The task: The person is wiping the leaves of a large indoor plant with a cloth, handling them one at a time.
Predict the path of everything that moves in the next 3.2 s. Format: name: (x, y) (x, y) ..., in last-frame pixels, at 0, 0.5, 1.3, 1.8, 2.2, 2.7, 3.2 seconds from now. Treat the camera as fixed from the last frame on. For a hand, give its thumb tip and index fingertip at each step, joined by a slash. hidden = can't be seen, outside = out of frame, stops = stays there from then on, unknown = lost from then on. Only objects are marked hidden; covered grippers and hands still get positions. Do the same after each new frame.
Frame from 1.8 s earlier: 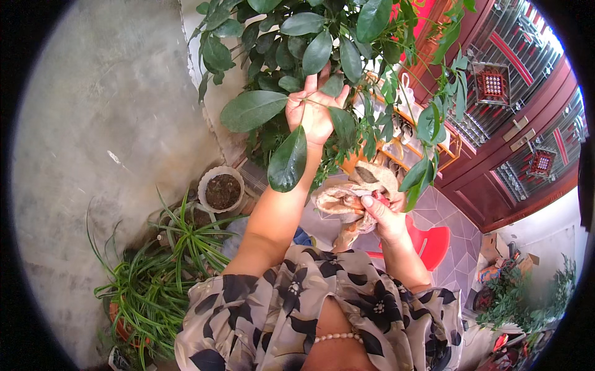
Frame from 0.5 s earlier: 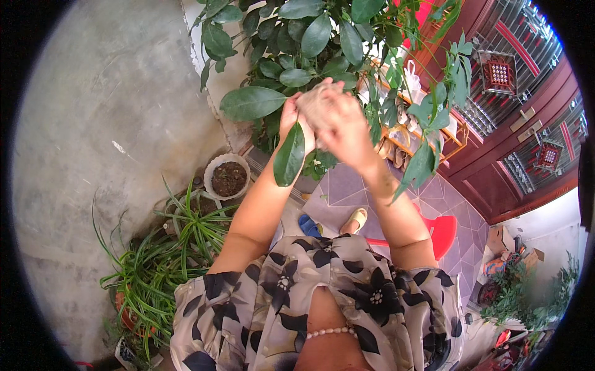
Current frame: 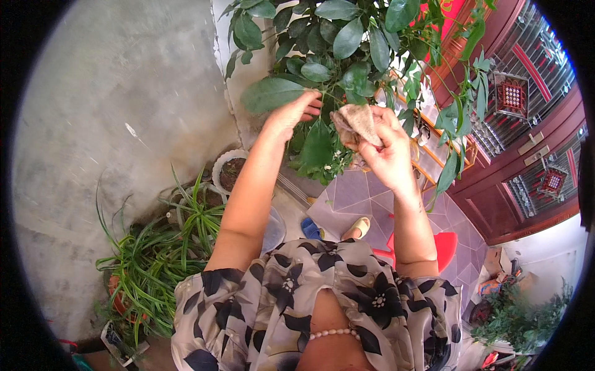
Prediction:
beige cleaning cloth: (355, 124) (306, 72) (284, 150) (345, 153) (330, 146) (333, 147) (343, 62)
left hand: (313, 88)/(319, 93) (254, 66)/(303, 55) (254, 92)/(304, 84) (304, 128)/(306, 111) (308, 125)/(304, 122) (324, 65)/(344, 67) (308, 64)/(343, 62)
right hand: (365, 143)/(361, 126) (315, 98)/(313, 77) (299, 159)/(287, 146) (356, 156)/(346, 139) (338, 140)/(337, 106) (349, 143)/(339, 105) (346, 93)/(343, 65)

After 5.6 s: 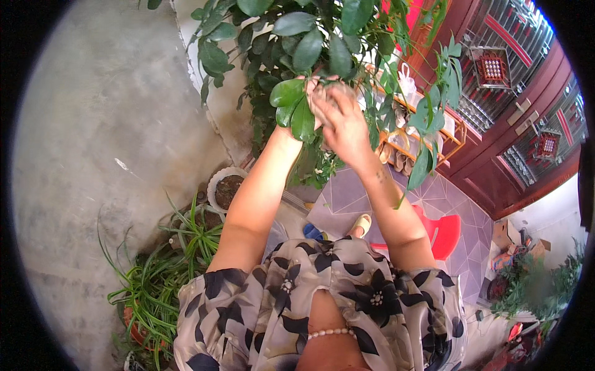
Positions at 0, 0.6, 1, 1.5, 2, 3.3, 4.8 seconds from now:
beige cleaning cloth: (329, 93) (345, 99) (306, 78) (347, 106) (355, 106) hidden (303, 40)
left hand: (318, 87)/(329, 80) (295, 71)/(297, 67) (273, 63)/(320, 60) (253, 56)/(314, 62) (314, 59)/(321, 74) (329, 36)/(348, 45) (254, 25)/(310, 14)
right hand: (334, 119)/(318, 96) (354, 96)/(348, 74) (314, 92)/(308, 66) (360, 101)/(352, 76) (365, 98)/(365, 76) (339, 59)/(355, 40) (290, 73)/(283, 53)

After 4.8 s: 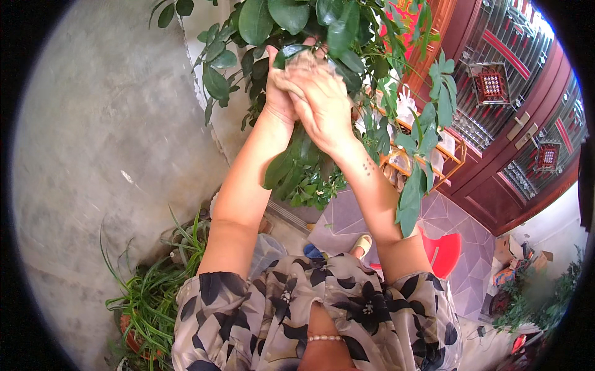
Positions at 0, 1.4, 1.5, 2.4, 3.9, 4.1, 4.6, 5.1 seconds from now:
beige cleaning cloth: (307, 65) (309, 21) (252, 12) (291, 100) (253, 17) (299, 139) (379, 171) (387, 182)
left hand: (260, 48)/(313, 39) (256, 6)/outside (246, 9)/outside (235, 19)/(268, 1) (204, 29)/outside (207, 55)/(256, 28) (190, 198)/(195, 190) (207, 225)/(210, 221)
right hand: (294, 96)/(288, 78) (327, 15)/outside (269, 12)/(258, 2) (300, 93)/(272, 90) (279, 35)/(248, 8) (319, 128)/(282, 119) (408, 166)/(407, 126) (400, 174)/(402, 152)

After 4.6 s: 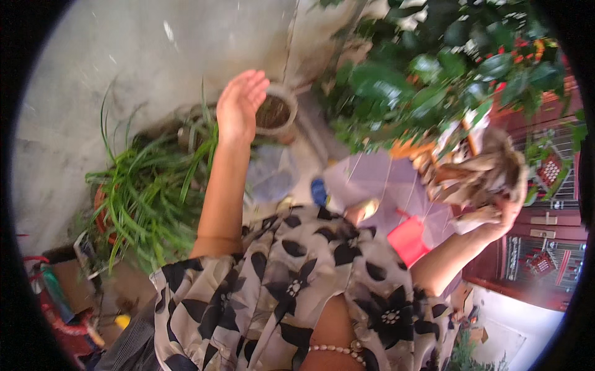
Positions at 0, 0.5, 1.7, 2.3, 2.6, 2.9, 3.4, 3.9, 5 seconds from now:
beige cleaning cloth: (476, 178) (466, 187) (382, 198) (385, 127) (382, 46) (429, 44) (496, 86) (552, 83) (454, 15)
left hand: (241, 78)/(251, 71) (246, 119)/(251, 115) (219, 154)/(227, 153) (311, 92)/(330, 87) (371, 67)/(377, 39) (420, 165)/(438, 108) (394, 31)/(401, 40) (449, 23)/(443, 26) outside/(482, 16)
right hand: (505, 198)/(521, 163) (486, 193)/(493, 172) (398, 229)/(400, 185) (417, 141)/(408, 86) (425, 106)/(463, 69) (373, 116)/(446, 44) (517, 101)/(508, 82) (546, 77)/(562, 88) (460, 39)/(472, 10)

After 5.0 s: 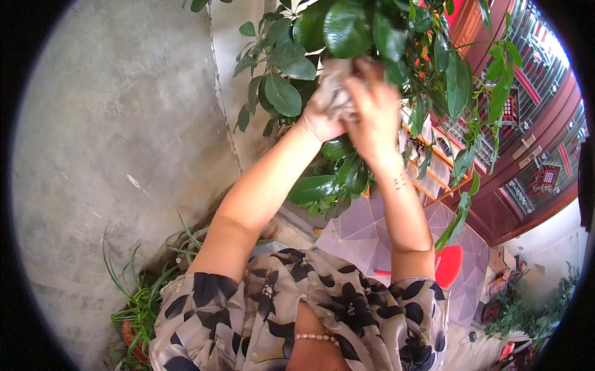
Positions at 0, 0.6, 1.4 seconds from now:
beige cleaning cloth: (338, 91) (366, 121) (347, 144)
left hand: (336, 68)/(365, 65) (311, 69)/(362, 73) (320, 69)/(366, 67)
right hand: (353, 106)/(349, 77) (347, 126)/(371, 107) (352, 149)/(350, 117)

